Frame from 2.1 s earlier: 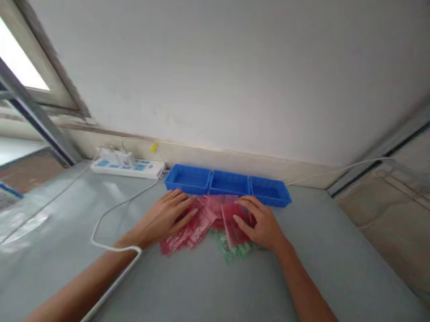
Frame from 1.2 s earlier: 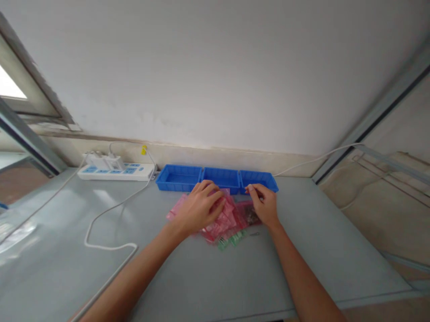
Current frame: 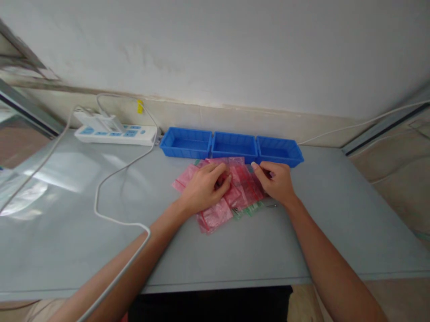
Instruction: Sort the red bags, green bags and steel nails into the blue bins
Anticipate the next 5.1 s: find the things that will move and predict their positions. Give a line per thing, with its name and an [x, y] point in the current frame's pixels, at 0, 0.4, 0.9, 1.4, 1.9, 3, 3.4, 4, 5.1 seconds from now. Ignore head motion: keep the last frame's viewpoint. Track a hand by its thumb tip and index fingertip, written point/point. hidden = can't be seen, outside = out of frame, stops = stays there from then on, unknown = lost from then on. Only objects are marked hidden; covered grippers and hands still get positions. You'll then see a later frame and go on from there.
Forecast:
red plastic bag: [215, 216] [215, 216] [215, 216] [221, 200] [252, 164] [272, 154] [270, 154] [287, 141] [275, 146]
left hand: [229, 177]/[227, 182] [227, 175]/[218, 186] [226, 175]/[220, 184] [221, 160]/[219, 167] [245, 144]/[239, 151] [263, 148]/[262, 142] [259, 148]/[259, 144] [256, 144]/[256, 139] [251, 159]/[251, 157]
right hand: [252, 166]/[268, 182] [247, 170]/[261, 186] [246, 171]/[251, 179] [225, 194]/[241, 186] [265, 156]/[264, 167] [271, 154]/[284, 131] [265, 159]/[263, 154] [281, 149]/[280, 147] [274, 149]/[269, 155]

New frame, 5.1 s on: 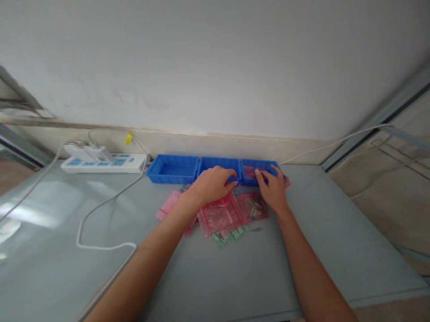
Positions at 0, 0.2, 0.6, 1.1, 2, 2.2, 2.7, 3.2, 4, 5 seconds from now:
red plastic bag: [221, 201] [221, 201] [221, 201] [212, 194] [224, 189] [230, 181] [245, 168] [259, 166] [257, 172] [257, 172]
red plastic bag: [218, 218] [218, 218] [218, 218] [218, 218] [218, 218] [218, 218] [218, 218] [218, 218] [218, 218] [231, 199]
left hand: [235, 183]/[236, 180] [236, 184]/[237, 181] [236, 182]/[237, 181] [206, 196]/[210, 186] [217, 192]/[225, 182] [227, 185]/[234, 169] [235, 170]/[234, 155] [236, 181]/[238, 175] [233, 177]/[235, 171] [235, 179]/[241, 179]
right hand: [257, 172]/[254, 176] [257, 172]/[255, 178] [258, 173]/[257, 169] [225, 198]/[238, 204] [226, 197]/[230, 197] [233, 190]/[233, 185] [250, 177]/[251, 172] [261, 172]/[262, 168] [259, 176]/[256, 175] [239, 198]/[238, 181]

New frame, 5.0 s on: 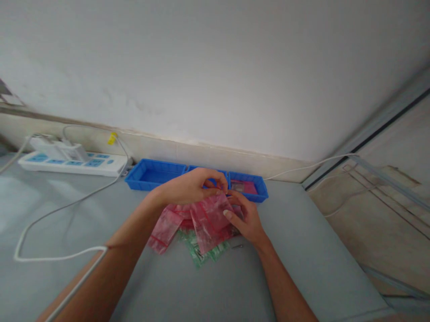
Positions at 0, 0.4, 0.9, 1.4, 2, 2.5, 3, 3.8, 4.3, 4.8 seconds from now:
red plastic bag: [215, 213] [237, 182] [243, 183] [240, 183] [240, 183] hidden hidden hidden hidden hidden
red plastic bag: [210, 235] [210, 235] [210, 227] [213, 229] [223, 200] [240, 185] [243, 184] [244, 184] hidden hidden
red plastic bag with metal parts: [235, 222] [235, 222] [235, 222] [235, 222] [235, 222] [235, 222] [235, 222] [234, 216] [232, 195] [245, 182]
left hand: [220, 193]/[226, 193] [221, 172]/[224, 171] [204, 213]/[207, 208] [212, 210]/[215, 209] [214, 192]/[222, 183] [220, 187]/[217, 190] [223, 218]/[221, 209] [236, 202]/[240, 203] [224, 178]/[230, 178] [222, 182]/[225, 176]
right hand: [223, 213]/[223, 194] [247, 188]/[255, 177] [249, 190]/[247, 187] [244, 194]/[240, 187] [237, 196]/[242, 180] [251, 186]/[255, 180] [256, 187]/[252, 183] [238, 200]/[235, 195] [242, 202]/[249, 174] [253, 188]/[252, 184]

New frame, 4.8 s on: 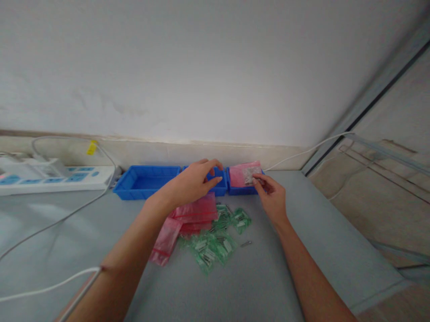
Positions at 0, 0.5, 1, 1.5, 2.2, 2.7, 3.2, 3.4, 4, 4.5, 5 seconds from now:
red plastic bag: [199, 208] [200, 207] [199, 211] [232, 193] [239, 183] [264, 173] [243, 175] [241, 177] [244, 178] [244, 178] hidden
red plastic bag: hidden hidden hidden [212, 206] [217, 204] [217, 202] [211, 207] [212, 207] [218, 207] [228, 198] [243, 173]
left hand: [220, 178]/[223, 172] [199, 205]/[204, 198] [199, 202]/[203, 202] [231, 188]/[226, 191] [224, 189]/[220, 195] [215, 192]/[216, 187] [209, 189]/[209, 189] [200, 198]/[200, 195] [204, 192]/[210, 190] [226, 182]/[234, 176] [220, 177]/[221, 177]
right hand: [254, 180]/[252, 177] [249, 184]/[245, 182] [246, 187]/[240, 185] [231, 200]/[230, 191] [239, 189]/[243, 184] [265, 176]/[268, 174] [246, 179]/[241, 174] [243, 182]/[241, 179] [234, 200]/[229, 194] [230, 205]/[235, 205] [247, 181]/[245, 177]

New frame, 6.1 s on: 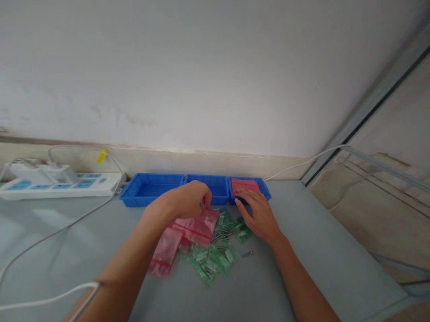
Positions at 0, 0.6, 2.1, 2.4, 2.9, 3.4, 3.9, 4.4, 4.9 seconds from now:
red plastic bag: [201, 226] [235, 204] [242, 185] [247, 187] [247, 187] [247, 187] hidden hidden hidden
red plastic bag: hidden [190, 232] [190, 232] [190, 232] [194, 227] [231, 186] [243, 186] [243, 189] [243, 189]
left hand: [198, 209]/[206, 212] [231, 190]/[234, 192] [219, 202]/[219, 202] [186, 213]/[198, 211] [193, 216]/[200, 217] [219, 190]/[212, 179] [218, 218]/[221, 217] [174, 222]/[175, 224] [166, 238]/[166, 238]
right hand: [237, 202]/[234, 196] [238, 212]/[242, 180] [237, 201]/[236, 191] [219, 217]/[216, 210] [211, 229]/[208, 211] [242, 193]/[250, 180] [251, 190]/[249, 188] [215, 224]/[207, 221] [209, 230]/[201, 228]

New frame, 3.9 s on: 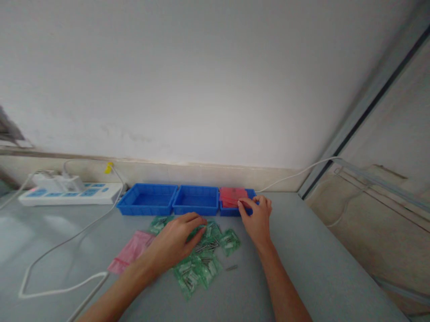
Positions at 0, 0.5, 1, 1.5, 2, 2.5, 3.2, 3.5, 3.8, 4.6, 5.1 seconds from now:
red plastic bag: [132, 252] [132, 252] [125, 272] [136, 269] [154, 259] [180, 222] [235, 193] [233, 196] stops
left hand: [204, 229]/[209, 228] [162, 231]/[163, 234] [153, 247]/[153, 247] [173, 216]/[175, 215] [170, 208]/[171, 207] [189, 225]/[188, 228] [197, 226]/[202, 225] [208, 224]/[214, 216] [207, 225]/[213, 216] [179, 232]/[185, 229] [185, 240]/[188, 229]
right hand: [241, 201]/[239, 200] [199, 234]/[192, 231] [194, 241]/[187, 238] [178, 262]/[180, 231] [179, 265]/[174, 252] [201, 223]/[207, 209] [244, 199]/[245, 192] [242, 201]/[239, 193] [223, 209]/[222, 200] [209, 226]/[204, 220] [206, 240]/[204, 221]

